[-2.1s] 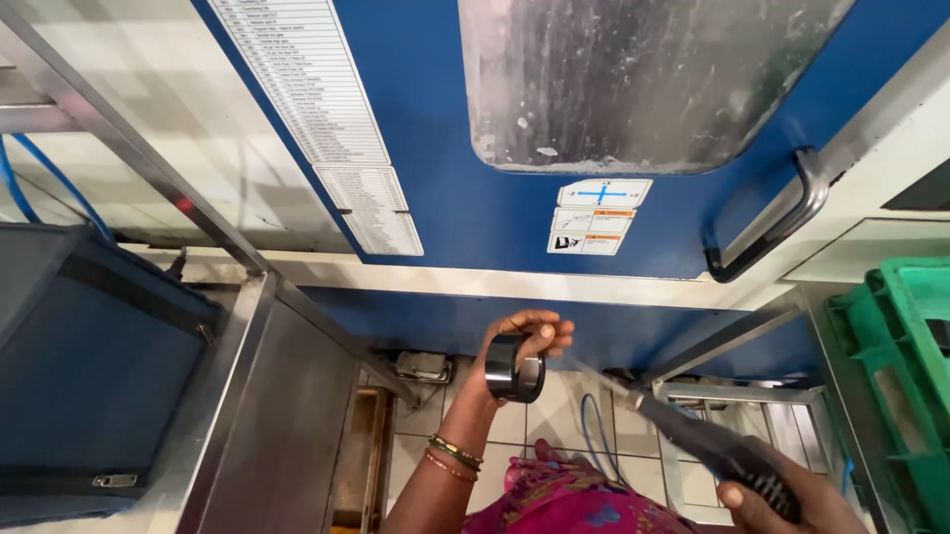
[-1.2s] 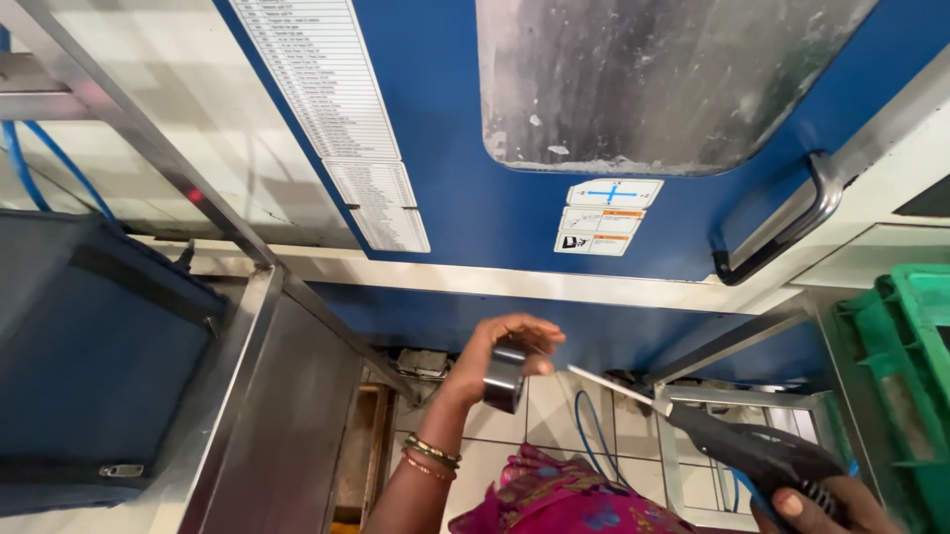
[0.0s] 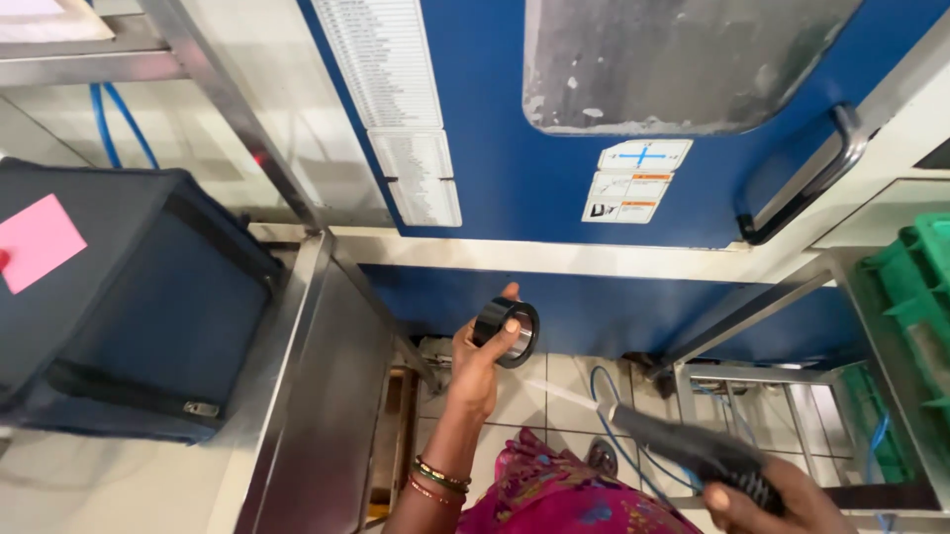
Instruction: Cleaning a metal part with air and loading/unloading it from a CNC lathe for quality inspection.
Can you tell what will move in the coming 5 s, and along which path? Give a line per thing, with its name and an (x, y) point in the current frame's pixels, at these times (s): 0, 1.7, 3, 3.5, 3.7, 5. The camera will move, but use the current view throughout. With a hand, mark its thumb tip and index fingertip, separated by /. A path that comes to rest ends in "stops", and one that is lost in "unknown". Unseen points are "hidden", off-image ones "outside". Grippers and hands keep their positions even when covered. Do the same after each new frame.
glossy black machined ring: (506, 332) outside outside outside outside outside
left hand: (517, 324)/(514, 301) outside outside outside outside outside
right hand: (706, 473)/(720, 459) (566, 458)/(566, 417) outside outside outside outside

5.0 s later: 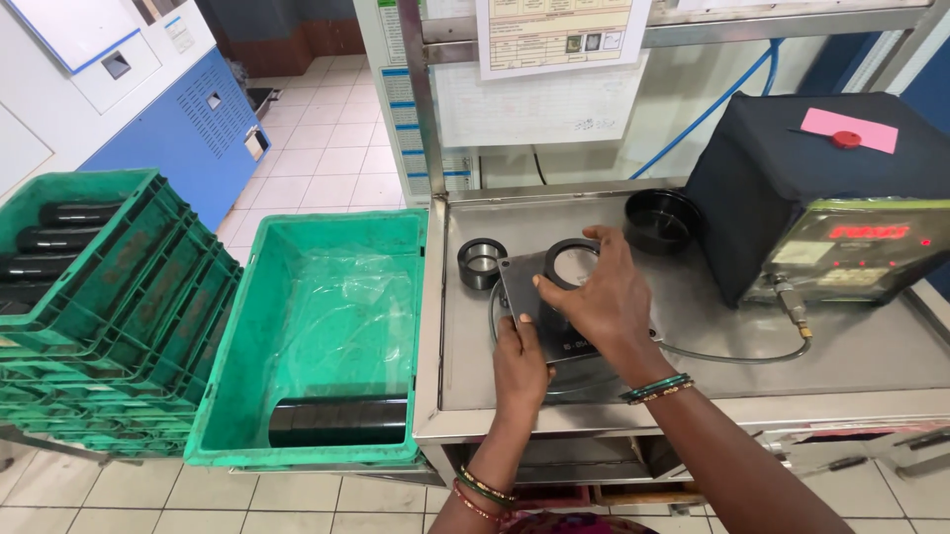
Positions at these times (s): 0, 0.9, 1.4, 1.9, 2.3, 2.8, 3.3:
glossy black machined ring: (573, 270) (574, 272) (579, 269) (579, 246) (422, 343) (272, 407) (284, 406)
left hand: (524, 314)/(534, 334) (524, 315)/(533, 327) (524, 313)/(535, 326) (522, 307)/(489, 298) (400, 321)/(417, 308) (292, 397)/(261, 405) (303, 373)/(277, 376)
right hand: (539, 281)/(594, 229) (578, 312)/(561, 236) (555, 306)/(567, 227) (557, 282)/(571, 202) (432, 400)/(401, 300) (587, 460)/(586, 445) outside/(698, 521)

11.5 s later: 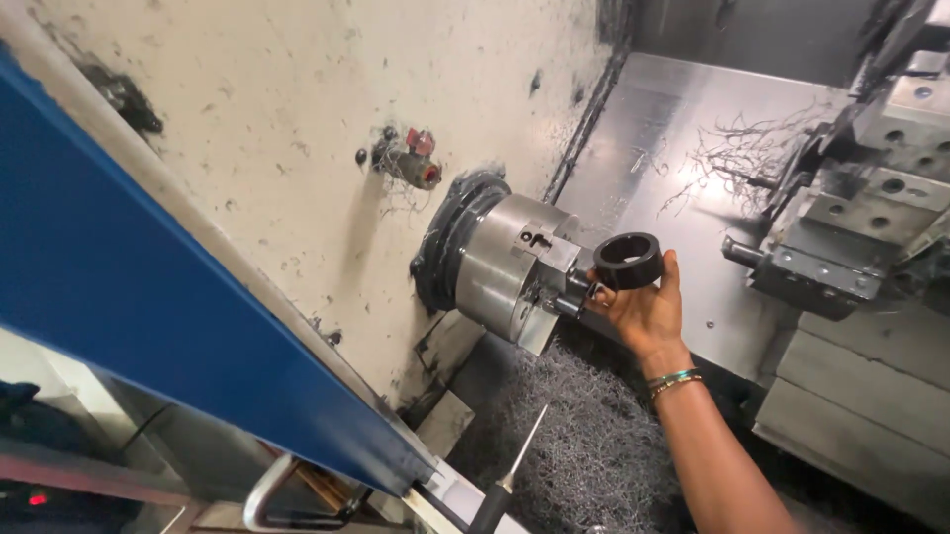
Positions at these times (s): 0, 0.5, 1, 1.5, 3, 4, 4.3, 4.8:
black air blow gun: hidden hidden (477, 495) (572, 374) (547, 389) (546, 357) (588, 429) (570, 415)
black metal ring blank: (628, 261) (632, 250) (679, 272) (754, 419) (764, 496) (730, 515) (726, 520) (734, 530)
glossy black machined ring: (574, 295) (578, 293) (606, 312) (664, 458) (699, 531) outside outside outside
right hand: (676, 251)/(609, 253) (679, 244)/(611, 247) (726, 265)/(652, 262) (820, 423)/(742, 390) (837, 498)/(756, 469) (796, 512)/(716, 487) (789, 513)/(714, 494) (799, 528)/(718, 504)

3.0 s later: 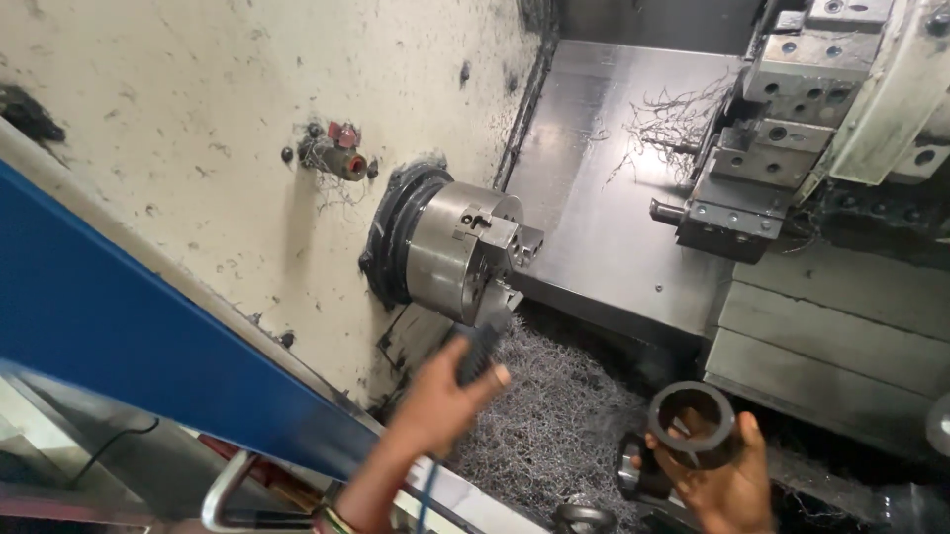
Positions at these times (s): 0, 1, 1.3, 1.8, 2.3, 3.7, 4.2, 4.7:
black air blow gun: (481, 350) (473, 318) (525, 384) (515, 377) (528, 355) hidden hidden (308, 520)
black metal ring blank: (692, 424) (663, 446) (662, 451) (669, 459) (669, 460) (541, 296) (522, 276) (518, 279)
glossy black machined ring: (640, 466) (624, 488) (624, 496) (630, 502) (629, 505) (544, 343) (529, 326) (533, 331)
left hand: (510, 379)/(493, 359) (497, 348)/(475, 356) (522, 436)/(500, 400) (491, 419)/(494, 411) (511, 402)/(507, 376) unknown
right hand: (748, 414)/(684, 402) (716, 432)/(650, 423) (712, 435)/(651, 431) (721, 447)/(655, 439) (722, 447)/(659, 439) (551, 305)/(543, 284) (523, 288)/(529, 268) (515, 287)/(533, 266)

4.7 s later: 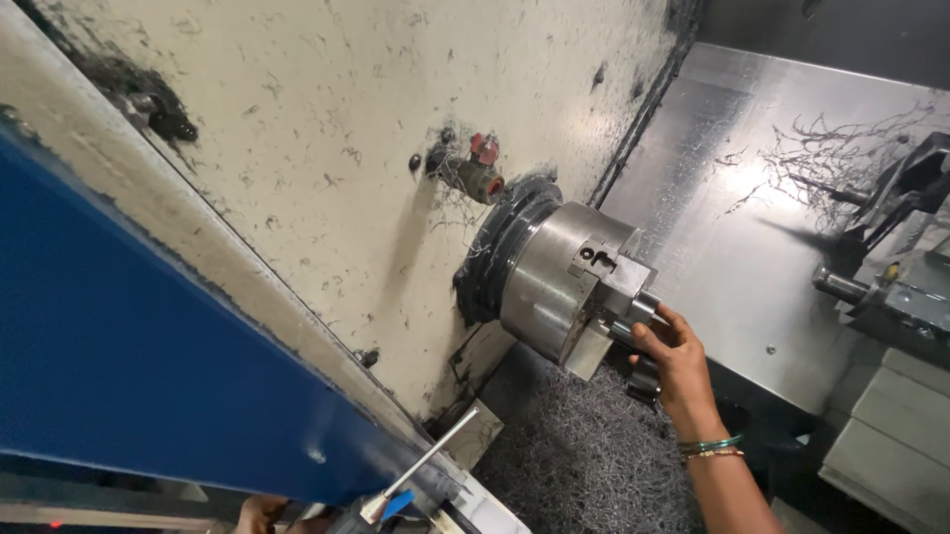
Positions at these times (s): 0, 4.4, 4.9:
black air blow gun: (361, 515) (350, 467) (373, 423)
glossy black machined ring: (644, 381) outside outside
left hand: (308, 527)/(304, 499) (358, 499)/(347, 471) unknown
right hand: (635, 330)/(652, 306) (653, 468)/(655, 448) outside

